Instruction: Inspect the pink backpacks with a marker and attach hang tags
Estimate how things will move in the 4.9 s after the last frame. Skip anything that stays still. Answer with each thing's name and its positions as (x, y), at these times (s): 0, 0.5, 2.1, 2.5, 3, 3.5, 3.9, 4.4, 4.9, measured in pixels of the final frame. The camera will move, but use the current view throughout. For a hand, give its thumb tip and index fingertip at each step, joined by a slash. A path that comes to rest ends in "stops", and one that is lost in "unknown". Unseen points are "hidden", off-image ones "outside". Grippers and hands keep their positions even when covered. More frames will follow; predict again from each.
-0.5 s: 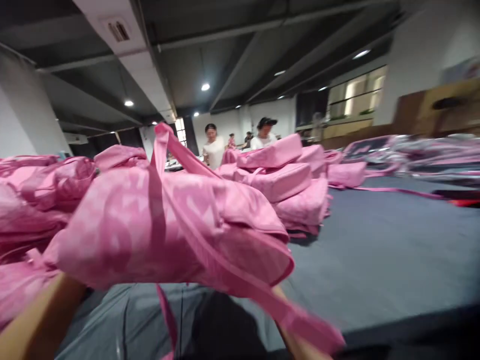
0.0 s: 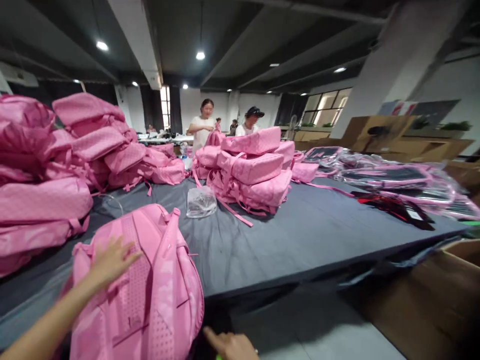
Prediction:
green marker pen: hidden (166, 274) hidden (207, 263) (208, 262) (207, 260) (207, 258) (206, 261) (207, 257)
pink camouflage backpack: hidden (153, 307) (160, 274) (156, 269) (155, 265) stops

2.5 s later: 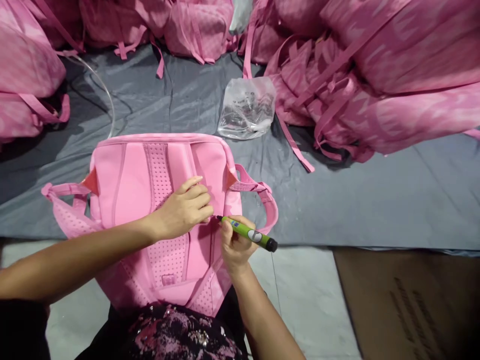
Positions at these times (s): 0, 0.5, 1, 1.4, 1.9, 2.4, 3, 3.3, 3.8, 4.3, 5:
green marker pen: (247, 233) (247, 226) (246, 224) (249, 223) (244, 227) (248, 221) (247, 223) (257, 252) (251, 348) (242, 273) (188, 287)
pink camouflage backpack: (161, 222) (162, 215) (161, 211) (160, 209) (160, 207) (162, 207) (162, 213) (158, 228) (122, 288) (189, 312) (188, 282)
left hand: (211, 211)/(204, 212) (206, 207)/(203, 210) (206, 205)/(203, 209) (205, 204)/(202, 210) (205, 203)/(202, 210) (205, 203)/(203, 210) (205, 204)/(203, 209) (202, 215)/(196, 219) (190, 274)/(163, 251) (162, 251)/(153, 240) (171, 218)/(185, 172)
right hand: (223, 221)/(227, 218) (221, 219)/(226, 215) (220, 218)/(227, 214) (221, 216)/(226, 213) (220, 220)/(226, 214) (221, 219)/(225, 212) (220, 217)/(223, 210) (228, 235)/(232, 225) (224, 294)/(233, 296) (222, 256)/(214, 252) (178, 268)/(165, 271)

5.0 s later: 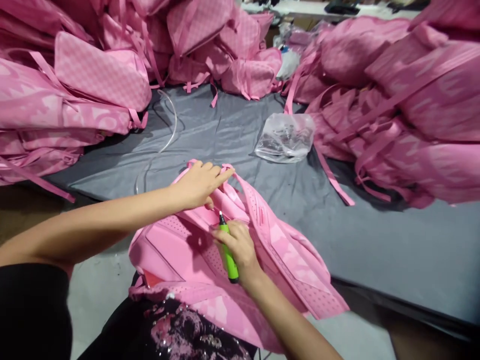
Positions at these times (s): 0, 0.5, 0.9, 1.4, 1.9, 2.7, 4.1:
green marker pen: (227, 249) (249, 228) (234, 191) (236, 195) (245, 200) (245, 199) (245, 231)
pink camouflage backpack: (221, 255) (220, 246) (218, 243) (221, 236) (224, 233) (239, 246) (228, 238)
left hand: (214, 204)/(235, 169) (218, 199)/(239, 174) (220, 198)/(234, 166) (214, 195)/(234, 170) (221, 199)/(243, 174) (218, 198)/(235, 173) (225, 198)/(249, 176)
right hand: (219, 237)/(214, 230) (235, 222)/(236, 207) (218, 201)/(229, 177) (229, 205)/(230, 181) (234, 208)/(239, 186) (235, 207)/(238, 188) (235, 221)/(238, 220)

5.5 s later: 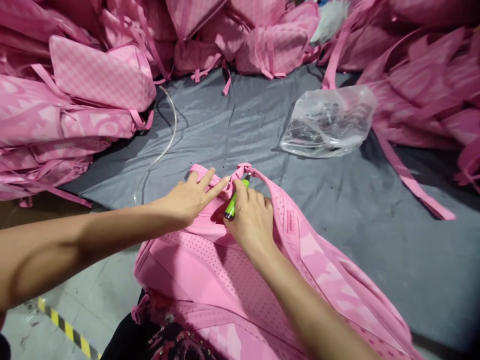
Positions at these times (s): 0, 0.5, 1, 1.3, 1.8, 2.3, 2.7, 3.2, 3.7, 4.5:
green marker pen: (236, 198) (235, 198) (236, 199) (238, 199) (218, 224) (210, 227) (207, 228) (209, 226) (214, 228) (290, 220)
pink camouflage backpack: (244, 275) (247, 278) (247, 275) (246, 270) (228, 267) (227, 267) (226, 269) (226, 268) (226, 266) (232, 259)
left hand: (195, 209)/(227, 179) (203, 211)/(229, 179) (188, 202)/(222, 179) (186, 205)/(218, 174) (187, 205)/(209, 171) (187, 205)/(210, 172) (188, 207)/(209, 172) (188, 206)/(210, 172) (187, 201)/(208, 172) (189, 199)/(206, 172)
right hand: (231, 210)/(235, 181) (232, 209)/(235, 182) (229, 212)/(236, 181) (227, 208)/(235, 181) (205, 224)/(204, 217) (202, 225)/(200, 215) (199, 225)/(196, 215) (199, 222)/(196, 215) (202, 222)/(199, 213) (268, 198)/(255, 190)

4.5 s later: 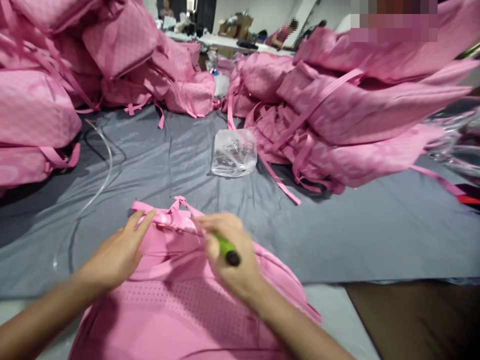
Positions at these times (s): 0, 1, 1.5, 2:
green marker pen: (223, 247) hidden hidden (258, 209)
right hand: (206, 232)/(196, 227) (232, 196)/(233, 189) unknown

